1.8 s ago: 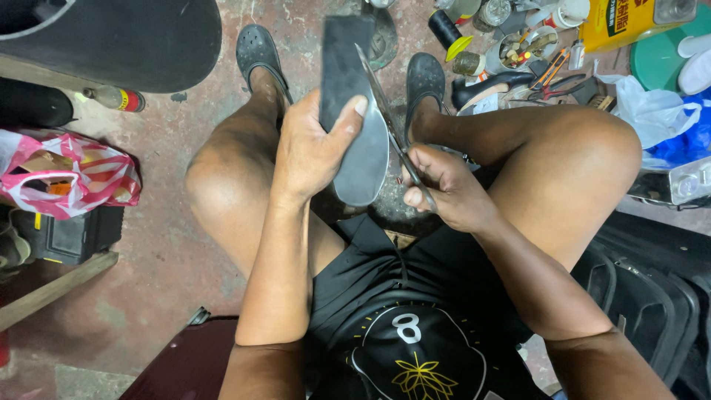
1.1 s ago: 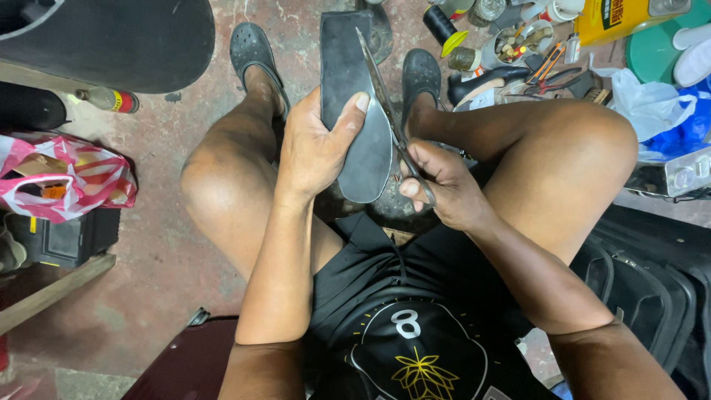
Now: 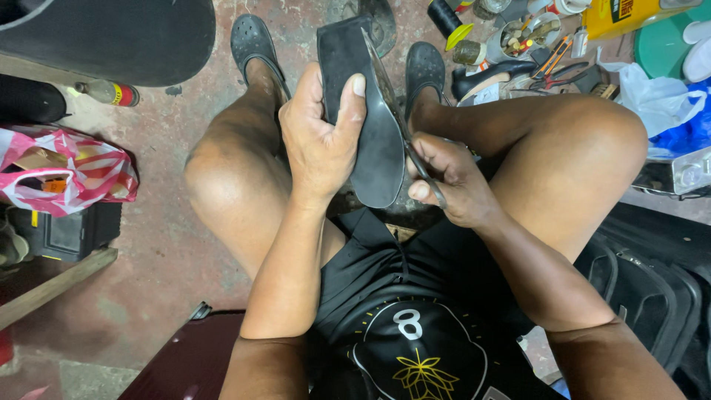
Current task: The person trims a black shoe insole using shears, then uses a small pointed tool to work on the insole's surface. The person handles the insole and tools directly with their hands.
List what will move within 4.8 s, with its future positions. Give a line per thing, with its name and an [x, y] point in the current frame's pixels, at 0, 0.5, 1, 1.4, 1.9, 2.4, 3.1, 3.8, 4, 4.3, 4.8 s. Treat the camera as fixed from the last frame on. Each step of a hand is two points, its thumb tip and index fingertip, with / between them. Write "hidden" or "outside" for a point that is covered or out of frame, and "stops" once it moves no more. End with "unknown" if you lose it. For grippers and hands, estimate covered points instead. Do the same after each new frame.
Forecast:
black insole with ribbed back: [367, 113] [370, 114] [369, 116] [370, 119] [368, 118] [377, 121] [387, 122] [392, 120] [391, 127] [390, 126] [386, 130]
metal shears: [399, 118] [403, 118] [401, 118] [401, 121] [398, 117] [406, 118] [410, 102] [422, 114] [419, 117] [420, 119] [415, 124]
left hand: [360, 81]/[353, 79] [369, 87]/[371, 76] [365, 89]/[363, 72] [364, 91]/[366, 75] [366, 91]/[366, 77] [377, 94]/[375, 80] [380, 94]/[385, 88] [384, 88]/[388, 77] [387, 97]/[392, 84] [386, 98]/[388, 84] [380, 96]/[386, 84]
right hand: [412, 192]/[422, 179] [413, 189]/[416, 171] [411, 192]/[426, 174] [413, 190]/[427, 177] [413, 190]/[420, 179] [414, 187]/[421, 175] [440, 176]/[398, 149] [432, 179]/[409, 155] [424, 181]/[417, 168] [427, 181]/[432, 173] [421, 185]/[438, 179]

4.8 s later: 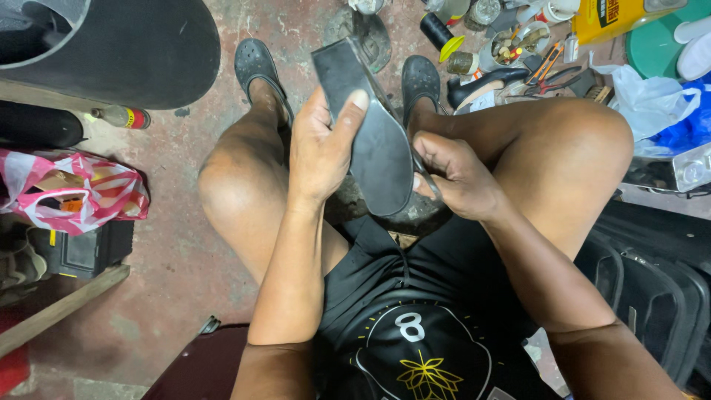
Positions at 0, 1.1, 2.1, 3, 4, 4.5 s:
black insole with ribbed back: [368, 128] [365, 121] [362, 124] [363, 130] [370, 133] [375, 142]
metal shears: [398, 122] [391, 112] [385, 108] [382, 107] [387, 107] [386, 102]
left hand: [360, 96]/[366, 85] [346, 79]/[355, 72] [345, 75]/[349, 59] [346, 80]/[350, 66] [354, 81]/[359, 69] [362, 85]/[361, 78]
right hand: [406, 180]/[423, 174] [393, 176]/[403, 171] [386, 174]/[405, 163] [394, 175]/[399, 175] [393, 174]/[405, 172] [391, 178]/[394, 163]

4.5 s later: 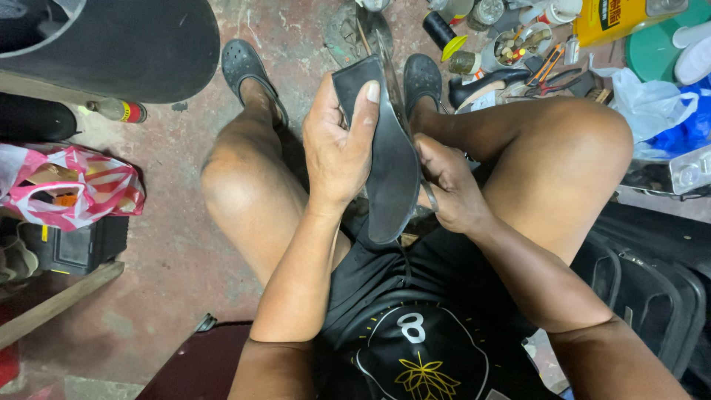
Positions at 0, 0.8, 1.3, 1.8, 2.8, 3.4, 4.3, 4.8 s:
black insole with ribbed back: [386, 148] [394, 158] [390, 155] [396, 161] [386, 166] [386, 166] [387, 173] [393, 176]
left hand: [373, 89]/[372, 81] [380, 99]/[381, 92] [376, 96]/[378, 88] [386, 106]/[388, 100] [375, 98]/[370, 104] [374, 96]/[369, 107] [382, 103]/[378, 106] [392, 110]/[386, 115]
right hand: [401, 186]/[402, 168] [416, 191]/[417, 178] [415, 184]/[422, 185] [420, 189]/[419, 178] [411, 190]/[410, 178] [410, 184]/[414, 185] [416, 188]/[417, 186] [423, 185]/[423, 184]

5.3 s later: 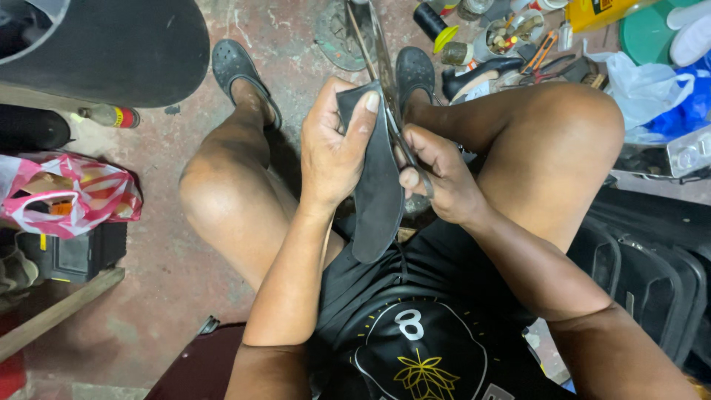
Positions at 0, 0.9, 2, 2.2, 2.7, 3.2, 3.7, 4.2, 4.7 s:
black insole with ribbed back: [377, 169] [277, 120] [391, 167] [389, 149] [307, 141] [240, 139] [217, 137] [224, 141] [233, 144]
metal shears: [389, 94] [499, 91] [471, 90] [501, 73] [448, 32] [347, 84] [326, 94] [326, 98] [332, 102]
left hand: [372, 99]/[366, 104] [209, 94]/[229, 96] [358, 128]/[358, 114] [287, 238]/[325, 226] [367, 116]/[374, 112] [295, 86]/[300, 75] [266, 79]/[272, 72] [271, 83]/[276, 77] [285, 88]/[288, 80]
right hand: [407, 176]/[404, 168] [481, 112]/[467, 112] [447, 129]/[446, 120] [468, 116]/[464, 105] [415, 114]/[410, 99] [373, 155]/[374, 151] [350, 167]/[359, 157] [351, 170]/[359, 155] [353, 173]/[361, 156]

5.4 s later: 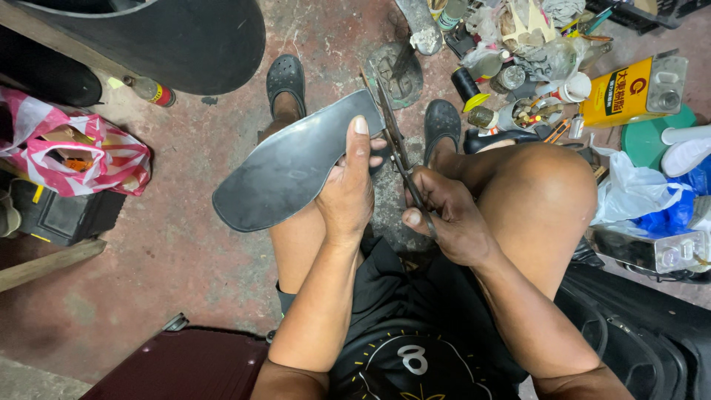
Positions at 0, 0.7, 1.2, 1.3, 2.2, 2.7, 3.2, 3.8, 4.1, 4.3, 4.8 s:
black insole with ribbed back: [297, 162] [291, 165] [301, 169] [298, 169] [301, 182] [301, 181] [208, 195] [311, 86] [311, 66] [295, 40] [313, 33]
metal shears: [396, 147] [391, 148] [403, 149] [400, 147] [401, 161] [401, 156] [678, 171] [479, 160] [430, 157] [433, 143] hidden
left hand: [360, 127]/[362, 122] [357, 132]/[360, 122] [371, 137]/[373, 131] [368, 137]/[370, 130] [368, 141]/[364, 133] [367, 142]/[365, 133] [286, 139]/[258, 117] [347, 94]/[382, 99] [275, 104]/[372, 88] [255, 88]/[365, 66] [269, 57]/[362, 45]
right hand: [403, 217]/[419, 210] [404, 220]/[416, 214] [410, 222]/[422, 214] [407, 220]/[422, 215] [412, 233]/[422, 219] [407, 223]/[426, 220] [682, 186]/[636, 184] [450, 165]/[463, 165] [437, 165]/[447, 160] [429, 159]/[437, 150] [390, 90]/[385, 53]

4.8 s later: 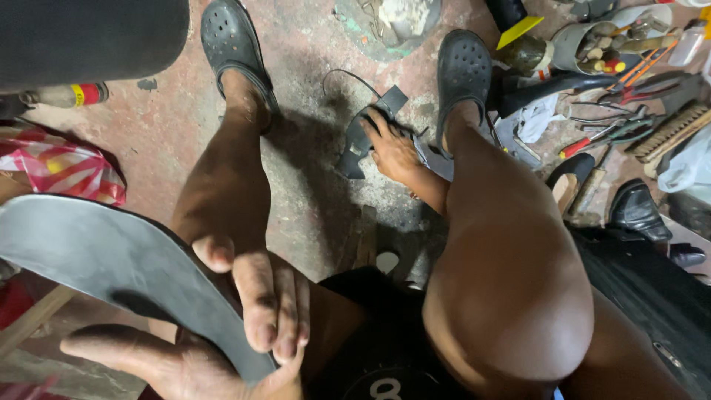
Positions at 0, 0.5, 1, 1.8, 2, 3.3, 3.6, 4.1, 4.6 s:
black insole with ribbed back: [133, 270] [151, 244] [179, 307] outside hidden outside outside outside outside
second black insole: [386, 107] [372, 128] [398, 135] [683, 175] outside [427, 165] [412, 177] [379, 188] [309, 175]
small dark sole piece: [355, 144] [364, 193] [364, 193] [364, 193] [364, 193] [364, 193] hidden hidden hidden
left hand: [68, 357]/[227, 268] [169, 287]/[304, 248] [192, 324]/[305, 261] outside outside outside outside outside outside
right hand: [348, 144]/[331, 84] [338, 130]/[331, 89] [341, 164]/[359, 134] outside unknown

